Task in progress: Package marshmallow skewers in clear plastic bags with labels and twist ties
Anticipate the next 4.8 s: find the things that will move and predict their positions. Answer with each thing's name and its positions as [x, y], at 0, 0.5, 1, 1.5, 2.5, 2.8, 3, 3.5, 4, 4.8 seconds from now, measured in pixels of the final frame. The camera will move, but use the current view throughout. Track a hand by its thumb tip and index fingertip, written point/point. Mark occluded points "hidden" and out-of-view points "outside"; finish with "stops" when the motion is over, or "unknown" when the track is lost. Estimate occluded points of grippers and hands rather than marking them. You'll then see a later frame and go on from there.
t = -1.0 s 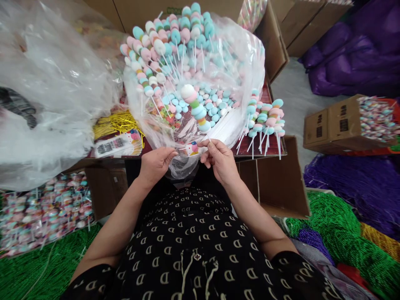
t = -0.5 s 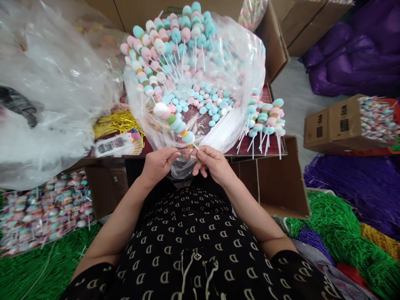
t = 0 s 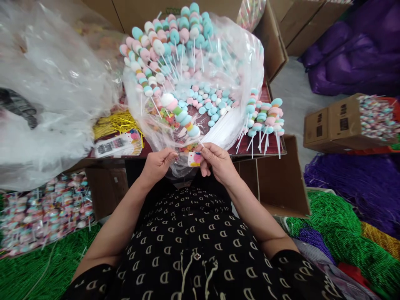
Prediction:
pastel marshmallow skewer: [184, 120] [209, 144] [204, 153] [193, 134] [170, 115] [177, 105] [176, 102] [196, 122] [199, 147] [195, 161]
small clear printed candy bag: [186, 158] [168, 146] [168, 147] [182, 148] [185, 151] [186, 150] [185, 148] [168, 145] [165, 144] [169, 157]
left hand: [178, 153]/[175, 160] [158, 144]/[156, 154] [159, 144]/[158, 154] [175, 148]/[175, 156] [185, 150]/[185, 153] [180, 149]/[180, 156] [180, 148]/[180, 156] [161, 142]/[162, 156] [160, 142]/[160, 153] [175, 157]/[171, 161]
right hand: [201, 148]/[196, 151] [228, 159]/[222, 163] [229, 163]/[221, 168] [211, 149]/[205, 150] [192, 140]/[188, 138] [197, 136]/[191, 134] [197, 135]/[190, 134] [216, 147]/[208, 145] [223, 160]/[217, 160] [219, 164]/[213, 161]

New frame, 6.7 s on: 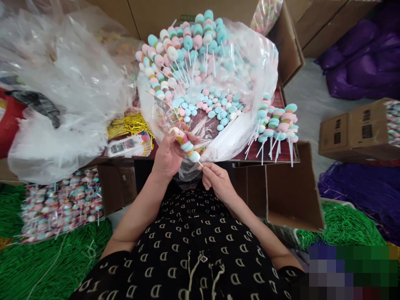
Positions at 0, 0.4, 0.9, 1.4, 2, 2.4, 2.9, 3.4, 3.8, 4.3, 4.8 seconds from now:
small clear printed candy bag: [169, 122] [168, 120] [154, 128] [159, 128] [157, 126] [158, 124] [156, 130] [158, 133] [153, 135] [162, 132] [157, 132]
left hand: [173, 124]/[183, 128] [182, 130]/[189, 138] [165, 120]/[173, 125] [176, 125]/[182, 135] [179, 137]/[179, 125] [184, 135]/[188, 137] [165, 130]/[169, 131] [184, 141]/[185, 140] [163, 128]/[168, 129] [180, 138]/[182, 139] [164, 128]/[167, 117]
right hand: [203, 166]/[197, 170] [200, 167]/[195, 170] [201, 168]/[197, 168] [201, 167]/[197, 175] [197, 167]/[191, 170] [196, 167]/[192, 168] [198, 165]/[194, 164] [201, 164]/[196, 161] [202, 165]/[197, 164] [201, 166]/[197, 169] [201, 165]/[198, 168]

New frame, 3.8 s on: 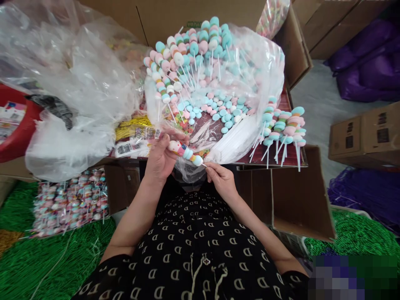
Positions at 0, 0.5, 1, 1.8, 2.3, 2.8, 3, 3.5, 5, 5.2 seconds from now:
pastel marshmallow skewer: [188, 154] [189, 155] [191, 153] [192, 152] [192, 151] [189, 152] [189, 152] [187, 159] [202, 132] [194, 131]
small clear printed candy bag: [159, 137] [167, 134] [162, 134] [168, 132] [170, 129] [171, 129] [173, 125] [166, 134] [174, 136] [179, 139]
left hand: [168, 131]/[173, 132] [185, 140]/[186, 141] [169, 130]/[172, 120] [173, 132]/[179, 131] [190, 142]/[188, 141] [178, 143]/[181, 130] [185, 139]/[187, 135] [165, 126]/[173, 125] [174, 124]/[177, 131] [180, 131]/[185, 135]
right hand: [206, 168]/[201, 166] [205, 168]/[201, 171] [205, 168]/[201, 170] [203, 168]/[198, 167] [200, 167]/[196, 166] [200, 168]/[193, 169] [199, 168]/[193, 170] [200, 171]/[194, 175] [195, 157]/[193, 155] [190, 156]/[186, 151]

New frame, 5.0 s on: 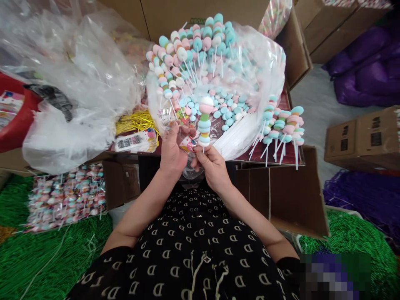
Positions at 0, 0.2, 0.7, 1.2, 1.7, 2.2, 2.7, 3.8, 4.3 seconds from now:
pastel marshmallow skewer: [204, 127] [196, 126] [209, 122] [219, 114] [211, 150] [210, 152] [210, 153] [205, 150] [200, 152]
small clear printed candy bag: [176, 130] [180, 133] [184, 139] [185, 139] [178, 131] [180, 134] [180, 136] [181, 136] [178, 138]
left hand: [176, 118]/[179, 125] [182, 125]/[186, 130] [177, 124]/[173, 131] [167, 120]/[169, 123] [154, 116]/[160, 120] [160, 117]/[162, 119] [161, 114]/[162, 121] [165, 115]/[166, 122] [166, 116]/[165, 125]
right hand: [197, 151]/[195, 150] [192, 150]/[187, 146] [204, 146]/[202, 144] [214, 141]/[208, 137] [220, 167]/[213, 168] [222, 166]/[216, 169] [223, 165]/[218, 167] [218, 163]/[213, 167] [215, 163]/[212, 168]

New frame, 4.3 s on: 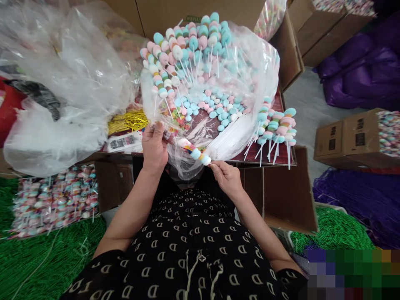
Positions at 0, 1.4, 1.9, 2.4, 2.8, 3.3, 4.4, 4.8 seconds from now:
pastel marshmallow skewer: [196, 153] [186, 147] [185, 148] [186, 146] [185, 146] [189, 144] [188, 145] [191, 139]
small clear printed candy bag: [174, 139] [163, 130] [164, 132] [166, 126] [164, 127] [173, 123] [175, 122] [184, 119]
left hand: [161, 117]/[160, 126] [174, 124]/[178, 129] [170, 123]/[179, 135] [182, 127]/[187, 138] [182, 127]/[184, 128] [191, 138]/[191, 132] [190, 134]/[190, 131] [196, 139]/[195, 133]
right hand: [211, 164]/[208, 169] [205, 161]/[201, 161] [203, 162]/[199, 169] [199, 161]/[196, 169] [197, 163]/[194, 165] [202, 164]/[195, 159] [200, 160]/[196, 166] [196, 162]/[191, 164]

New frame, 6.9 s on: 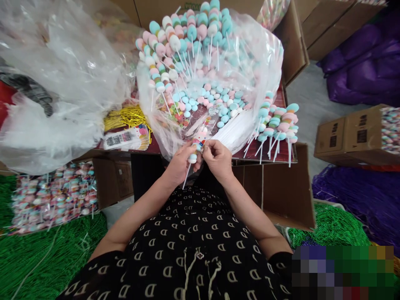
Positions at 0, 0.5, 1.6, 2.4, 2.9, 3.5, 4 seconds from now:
pastel marshmallow skewer: [196, 148] [197, 149] [196, 147] [187, 134] [184, 135] [186, 136] [182, 143]
small clear printed candy bag: [204, 129] [205, 128] [202, 127] [181, 115] [169, 114] [174, 118] [169, 129]
left hand: [201, 145]/[200, 149] [201, 147]/[200, 146] [201, 147]/[199, 139] [192, 136]/[191, 130] [173, 118]/[183, 119] [187, 131]/[189, 129] [171, 121]/[179, 129]
right hand: [203, 147]/[201, 148] [203, 145]/[202, 148] [204, 146]/[200, 144] [207, 146]/[203, 144] [199, 158]/[193, 156] [197, 157]/[191, 159] [194, 161]/[189, 160]

